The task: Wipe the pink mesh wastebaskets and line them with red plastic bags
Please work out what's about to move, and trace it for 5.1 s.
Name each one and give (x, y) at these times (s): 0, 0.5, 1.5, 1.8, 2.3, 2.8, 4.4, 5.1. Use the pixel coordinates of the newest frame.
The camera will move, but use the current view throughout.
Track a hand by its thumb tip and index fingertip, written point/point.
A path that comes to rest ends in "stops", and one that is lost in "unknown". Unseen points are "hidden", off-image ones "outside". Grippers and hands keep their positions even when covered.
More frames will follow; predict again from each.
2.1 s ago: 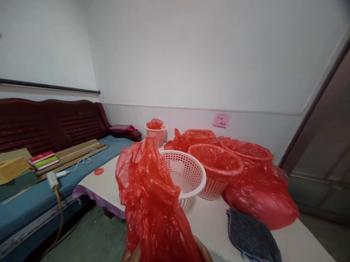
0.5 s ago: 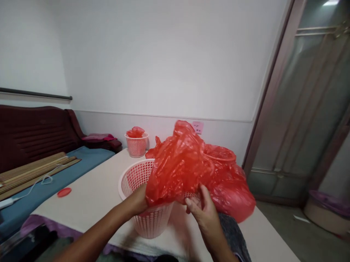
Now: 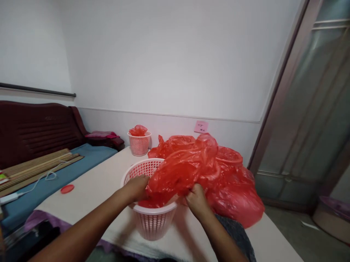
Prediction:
red plastic bag: (180, 173) (160, 178) (148, 184) (149, 175) (153, 174) (155, 180) (154, 208) (152, 211)
pink mesh wastebasket: (151, 207) (151, 207) (151, 207) (151, 207) (151, 207) (151, 207) (154, 197) (161, 200)
left hand: (152, 197)/(156, 185) (148, 189)/(147, 185) (153, 190)/(144, 205) (162, 185)/(159, 190) unknown
right hand: (180, 185)/(175, 189) (171, 194)/(169, 199) (182, 176)/(180, 180) (175, 176)/(172, 171) (179, 181)/(176, 174) (187, 181)/(182, 176) (184, 187)/(185, 191) (187, 188)/(192, 194)

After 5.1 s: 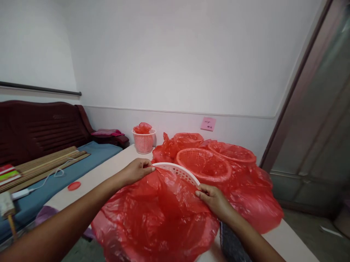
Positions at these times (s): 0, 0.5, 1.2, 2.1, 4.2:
red plastic bag: (157, 215) (161, 218) (161, 216) (161, 216) (159, 200)
pink mesh wastebasket: (167, 204) (166, 206) (164, 204) (164, 204) (166, 218)
left hand: (154, 167)/(148, 173) (150, 183)/(145, 184) (159, 179)/(151, 190) (160, 187)/(151, 192) unknown
right hand: (195, 191)/(201, 198) (197, 191)/(200, 198) (193, 176)/(193, 180) (186, 188)/(185, 188) (186, 168)/(184, 167)

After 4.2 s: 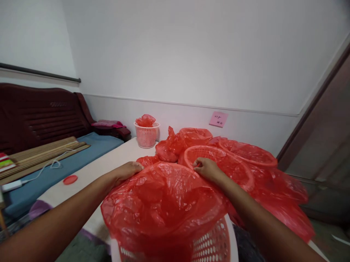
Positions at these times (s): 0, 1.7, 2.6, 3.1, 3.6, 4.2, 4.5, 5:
red plastic bag: (163, 205) (142, 178) (144, 178) (142, 178) (141, 177) (135, 176) (141, 177) (142, 178)
pink mesh wastebasket: (172, 229) (148, 201) (149, 201) (152, 199) (151, 199) (149, 204) (149, 200) (145, 200)
right hand: (197, 169)/(195, 168) (185, 172)/(184, 163) (182, 176)/(182, 177) (194, 181)/(191, 171) (182, 174)/(179, 166) (188, 183)/(183, 175) (190, 179)/(185, 172) (184, 182)/(184, 166)

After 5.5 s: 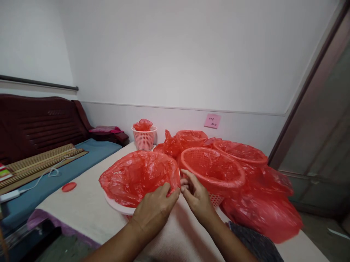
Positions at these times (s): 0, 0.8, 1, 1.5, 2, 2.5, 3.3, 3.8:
red plastic bag: (141, 179) (142, 179) (144, 179) (145, 180) (146, 184) (146, 183) (146, 185) (151, 198)
pink mesh wastebasket: (143, 200) (144, 200) (145, 200) (145, 202) (145, 209) (145, 209) (146, 207) (150, 208)
left hand: (167, 198)/(178, 189) (169, 199)/(175, 196) (170, 201)/(172, 206) (162, 214)/(164, 217) (119, 202)/(119, 201) (126, 199)/(125, 207) (123, 215)/(122, 209) (105, 210)/(107, 211)
right hand: (181, 186)/(180, 170) (179, 185)/(180, 186) (183, 180)/(183, 181) (178, 181)/(180, 176) (177, 185)/(177, 183) (177, 185)/(177, 185) (177, 186)/(178, 185) (184, 200)/(185, 195)

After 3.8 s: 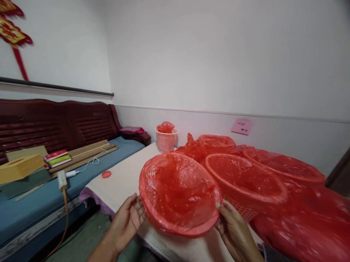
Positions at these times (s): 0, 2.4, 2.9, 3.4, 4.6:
red plastic bag: (179, 194) (170, 202) (170, 202) (171, 210) (180, 196)
pink mesh wastebasket: (178, 202) (168, 203) (169, 204) (170, 211) (176, 204)
right hand: (214, 203)/(214, 199) (208, 206)/(203, 199) (208, 203)/(202, 200) (209, 203)/(204, 198) (215, 199)/(215, 195)

